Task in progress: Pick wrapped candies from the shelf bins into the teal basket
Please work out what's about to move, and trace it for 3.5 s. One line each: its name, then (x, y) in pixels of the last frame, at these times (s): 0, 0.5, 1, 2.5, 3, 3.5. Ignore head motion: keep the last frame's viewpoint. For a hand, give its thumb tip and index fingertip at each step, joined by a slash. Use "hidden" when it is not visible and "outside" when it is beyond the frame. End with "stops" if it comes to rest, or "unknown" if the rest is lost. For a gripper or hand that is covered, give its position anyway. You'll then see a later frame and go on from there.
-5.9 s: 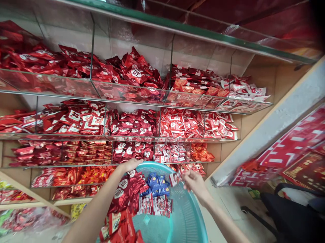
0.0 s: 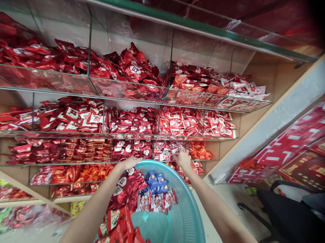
red and white wrapped candy: (176, 152) (177, 153) (160, 192) hidden hidden hidden
right hand: (175, 155)/(179, 151) (177, 154)/(181, 149) (167, 198)/(161, 188) (171, 155)/(168, 151) (170, 151)/(170, 154) (176, 155)/(176, 157)

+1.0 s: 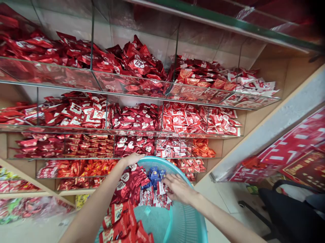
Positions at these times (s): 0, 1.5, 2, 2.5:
right hand: (169, 194)/(163, 184) (173, 152)/(170, 148) (172, 148)/(173, 151) (178, 152)/(178, 154)

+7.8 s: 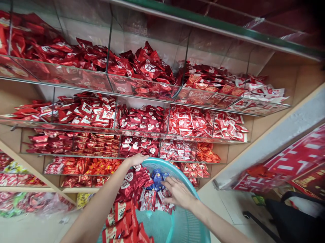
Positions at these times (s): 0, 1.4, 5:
teal plastic basket: (157, 209) (157, 201) (156, 209)
right hand: (163, 203)/(160, 183) (166, 151)/(168, 154) (175, 205)/(171, 191)

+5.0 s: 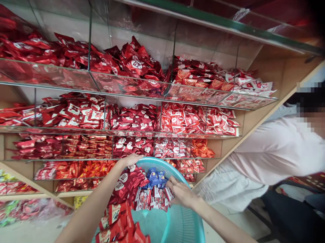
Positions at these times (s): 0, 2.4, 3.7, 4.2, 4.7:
right hand: (171, 203)/(167, 189) (162, 186)/(166, 189) (144, 201)/(145, 192) (171, 148)/(170, 150) (168, 141)/(168, 146)

